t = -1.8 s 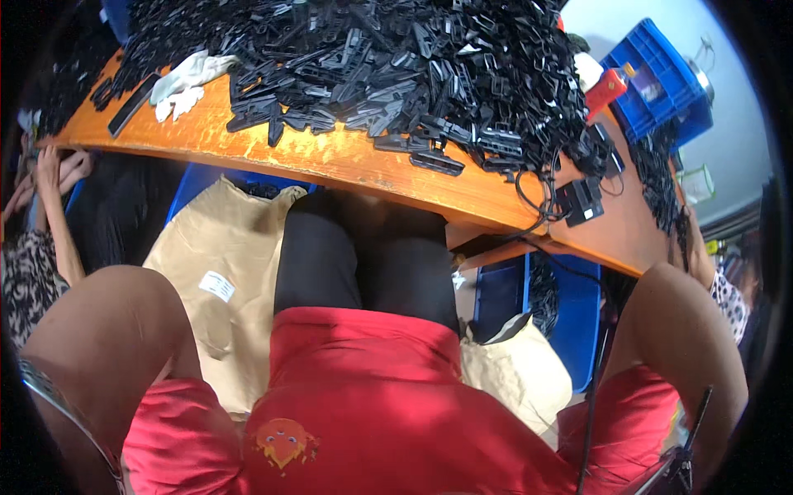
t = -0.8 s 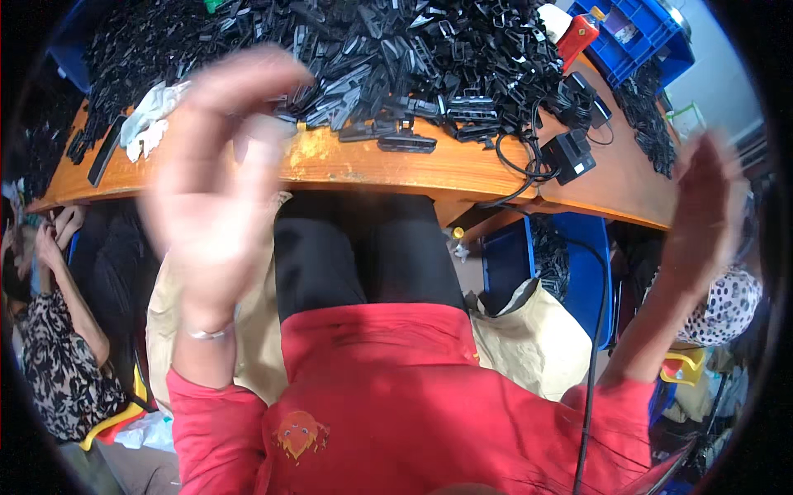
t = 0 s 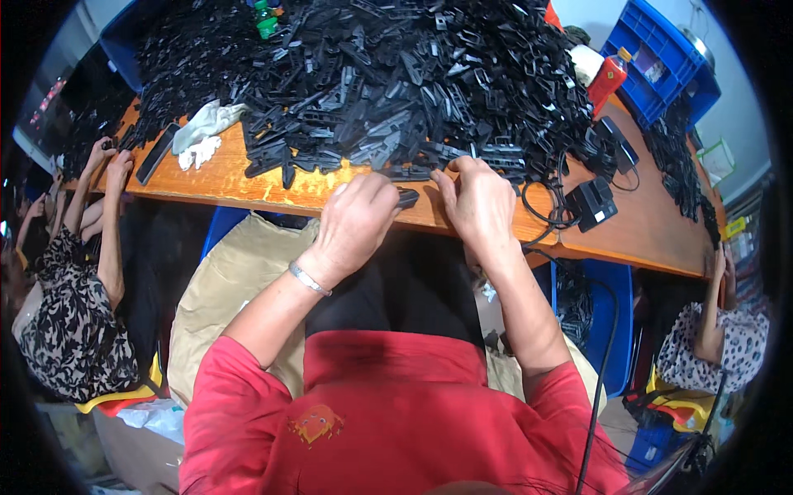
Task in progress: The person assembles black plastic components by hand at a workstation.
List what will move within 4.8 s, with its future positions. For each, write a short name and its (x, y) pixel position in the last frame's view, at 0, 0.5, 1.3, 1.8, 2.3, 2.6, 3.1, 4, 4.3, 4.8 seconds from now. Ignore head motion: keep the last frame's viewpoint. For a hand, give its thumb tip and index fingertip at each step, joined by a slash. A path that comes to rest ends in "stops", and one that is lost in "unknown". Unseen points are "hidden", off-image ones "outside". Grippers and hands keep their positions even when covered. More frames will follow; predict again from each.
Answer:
black plastic clip: (401, 198) (403, 197) (396, 188) (388, 197) (386, 202) (372, 194) hidden hidden hidden hidden
small black plastic clip insert: hidden hidden (467, 191) (423, 191) (414, 196) (387, 193) hidden hidden hidden hidden
black plastic clip: (406, 174) (406, 174) (406, 174) (406, 174) (406, 174) (406, 174) (406, 174) (411, 189) (409, 191) (404, 190)
left hand: (393, 208)/(388, 197) (393, 203)/(392, 197) (389, 201)/(387, 182) (373, 206)/(370, 188) (373, 207)/(370, 193) (370, 205)/(364, 196) (305, 216)/(305, 194) (399, 196)/(398, 185) stops
right hand: (440, 172)/(454, 169) (443, 164)/(458, 163) (464, 195)/(462, 180) (427, 204)/(429, 189) (421, 206)/(420, 188) (392, 205)/(392, 190) (519, 197)/(522, 183) (511, 203)/(519, 200) (487, 181)/(492, 174) (474, 181)/(469, 170)

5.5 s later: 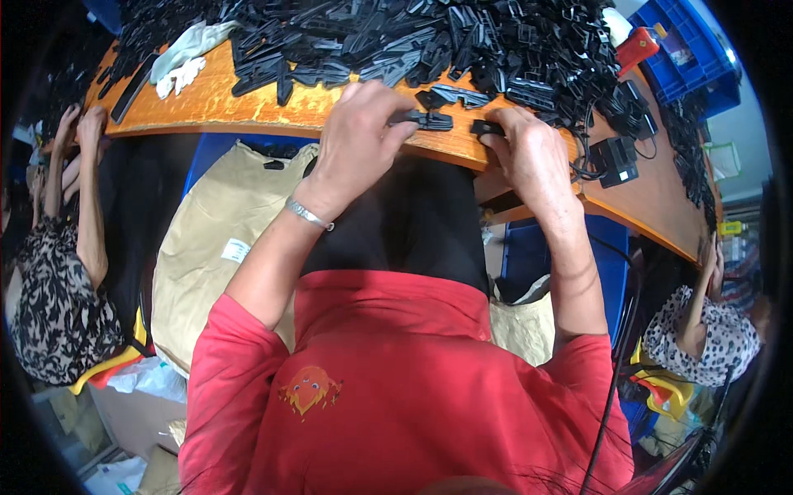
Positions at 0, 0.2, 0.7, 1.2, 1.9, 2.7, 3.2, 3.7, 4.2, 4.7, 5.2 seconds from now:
small black plastic clip insert: (486, 127) (448, 121) (433, 115) hidden hidden hidden hidden hidden hidden hidden hidden
black plastic clip: hidden hidden hidden hidden (385, 86) (373, 120) (363, 122) hidden hidden hidden hidden
small black plastic clip insert: hidden hidden hidden hidden (405, 125) (410, 117) (376, 119) hidden hidden hidden hidden
black plastic clip: hidden hidden hidden hidden hidden hidden hidden hidden hidden (400, 88) (395, 117)
left hand: (409, 124)/(406, 109) (412, 125)/(407, 111) (413, 122)/(409, 110) (329, 109)/(330, 86) (381, 97)/(371, 91) (367, 127)/(373, 102) (350, 135)/(345, 123) (380, 84)/(381, 73) (391, 73)/(389, 66) (404, 106)/(396, 65) (379, 126)/(377, 108)
right hand: (487, 137)/(490, 121) (455, 133)/(458, 111) (433, 129)/(436, 112) (420, 105)/(427, 91) (413, 140)/(411, 117) (416, 130)/(417, 110) (377, 134)/(378, 117) (415, 95)/(403, 87) (430, 94)/(433, 83) (430, 125)/(442, 106) (431, 126)/(439, 110)

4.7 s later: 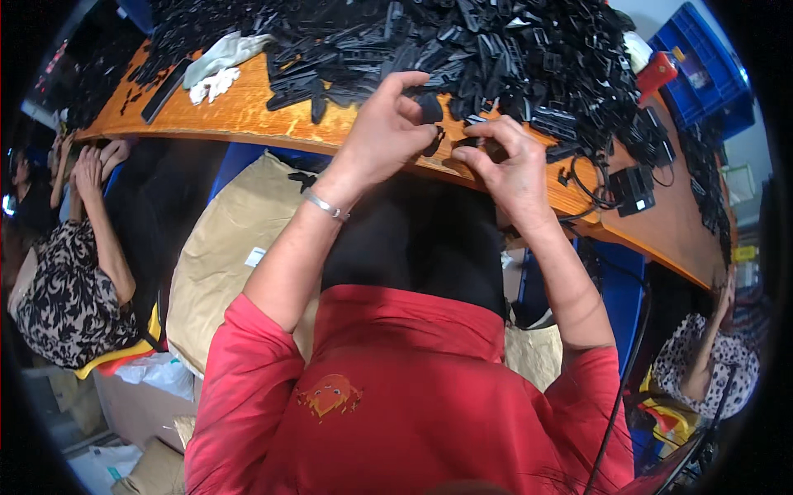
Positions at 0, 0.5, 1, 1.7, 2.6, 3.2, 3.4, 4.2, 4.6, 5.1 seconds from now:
black plastic clip: (429, 114) (424, 142) (414, 134) (387, 147) hidden hidden hidden hidden hidden hidden
small black plastic clip insert: (468, 142) (455, 139) (437, 126) (403, 145) hidden hidden hidden hidden hidden hidden
black plastic clip: hidden hidden hidden hidden (380, 97) (430, 131) (429, 135) (433, 148) (434, 147) hidden
small black plastic clip insert: hidden hidden hidden hidden hidden (507, 105) (517, 135) (474, 148) (457, 146) hidden
left hand: (433, 132)/(425, 90) (408, 150)/(406, 132) (406, 142)/(401, 128) (374, 154)/(371, 140) (384, 107)/(388, 77) (426, 142)/(427, 119) (425, 144)/(432, 117) (420, 154)/(421, 132) (427, 153)/(424, 139) (313, 145)/(330, 124)
right hand: (457, 151)/(469, 133) (457, 152)/(466, 136) (447, 136)/(448, 121) (412, 156)/(413, 140) (516, 113)/(499, 98) (503, 109)/(515, 100) (486, 138)/(514, 126) (473, 161)/(480, 142) (457, 155)/(459, 142) (507, 117)/(507, 112)

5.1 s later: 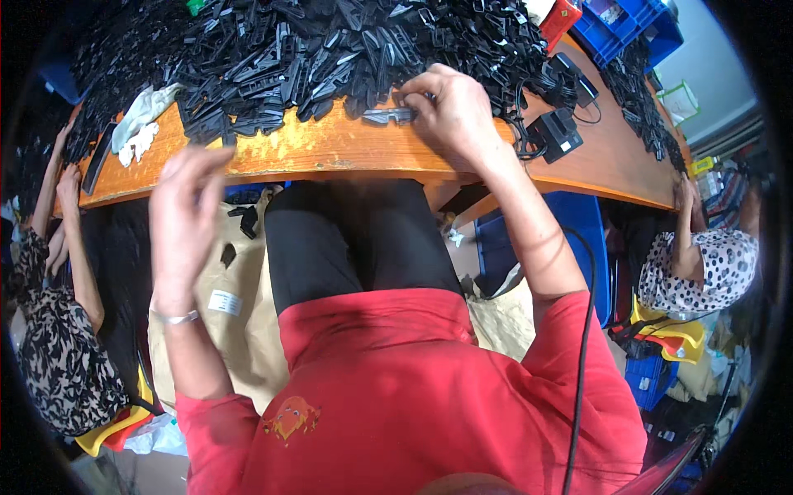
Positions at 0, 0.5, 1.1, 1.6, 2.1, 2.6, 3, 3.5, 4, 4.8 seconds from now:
black plastic clip: (388, 116) (392, 118) (373, 132) (359, 133) (316, 162) hidden hidden hidden hidden hidden
small black plastic clip insert: hidden hidden (421, 135) (386, 125) (335, 158) hidden hidden hidden hidden hidden
black plastic clip: hidden hidden hidden hidden hidden hidden (335, 113) (324, 126) (381, 135) (348, 150)
small black plastic clip insert: hidden hidden hidden hidden hidden hidden hidden (418, 103) (400, 132) (374, 146)
left hand: (227, 179)/(237, 155) (380, 122)/(383, 108) (359, 136)/(361, 124) (349, 144)/(342, 130) (302, 173)/(293, 164) (348, 118)/(336, 103) (332, 118)/(322, 120) (310, 139)/(306, 138) (362, 165)/(382, 140) (341, 159)/(334, 143)
right hand: (403, 102)/(403, 97) (395, 94)/(403, 93) (420, 145)/(423, 128) (392, 130)/(392, 115) (359, 155)/(358, 140) (390, 101)/(381, 93) (400, 113)/(404, 110) (391, 110)/(394, 103) (394, 142)/(393, 122) (381, 156)/(381, 138)

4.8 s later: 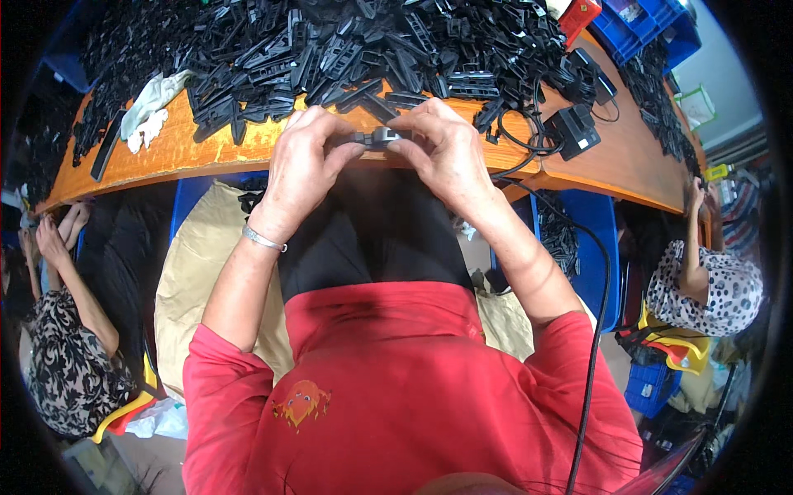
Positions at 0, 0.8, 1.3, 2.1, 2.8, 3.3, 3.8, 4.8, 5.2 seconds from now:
black plastic clip: (378, 109) (378, 109) (382, 131) (356, 133) (345, 132) (341, 132) (347, 136) hidden hidden
small black plastic clip insert: hidden hidden hidden hidden hidden (397, 67) (378, 125) hidden hidden
black plastic clip: (406, 99) (406, 99) (406, 99) (406, 99) (406, 99) (406, 99) (406, 99) (356, 107) (337, 128)
left hand: (355, 148)/(348, 131) (248, 177)/(250, 157) (369, 131)/(370, 119) (343, 145)/(340, 135) (334, 141)/(332, 119) (331, 142)/(323, 127) (338, 144)/(331, 131) (348, 118)/(345, 102) (329, 143)/(320, 134)
right hand: (395, 146)/(396, 127) (430, 122)/(430, 111) (414, 99)/(413, 93) (388, 71)/(389, 64) (382, 78)/(391, 68) (398, 80)/(411, 67) (383, 137)/(382, 118) (388, 61)/(383, 42) (380, 115)/(378, 95)

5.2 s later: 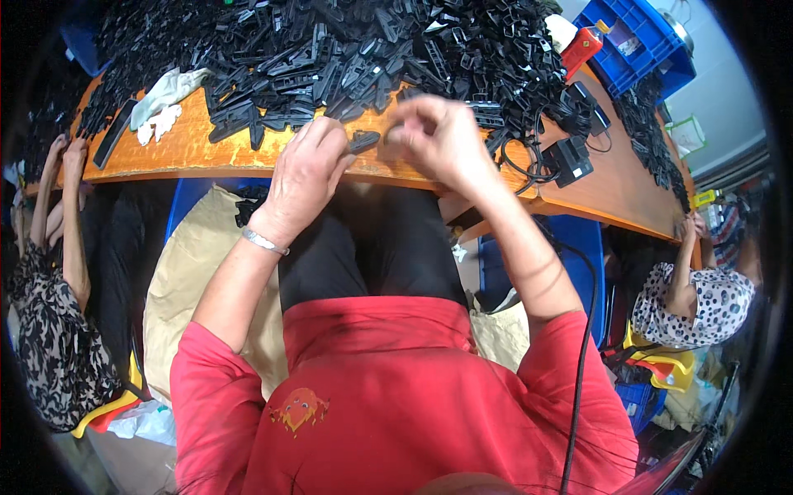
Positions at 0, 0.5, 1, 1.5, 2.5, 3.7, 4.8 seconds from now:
small black plastic clip insert: (394, 134) (404, 143) (384, 143) (359, 141) hidden hidden hidden
black plastic clip: hidden hidden hidden hidden (431, 133) (392, 149) hidden
left hand: (347, 156)/(342, 146) (349, 154)/(344, 140) (351, 156)/(344, 146) (343, 153)/(335, 146) (424, 138)/(418, 126) (380, 153)/(373, 140) (262, 164)/(270, 139)
right hand: (398, 134)/(398, 115) (401, 158)/(413, 144) (393, 149)/(394, 133) (363, 156)/(375, 147) (440, 96)/(436, 90) (437, 160)/(447, 142) (427, 116)/(429, 107)

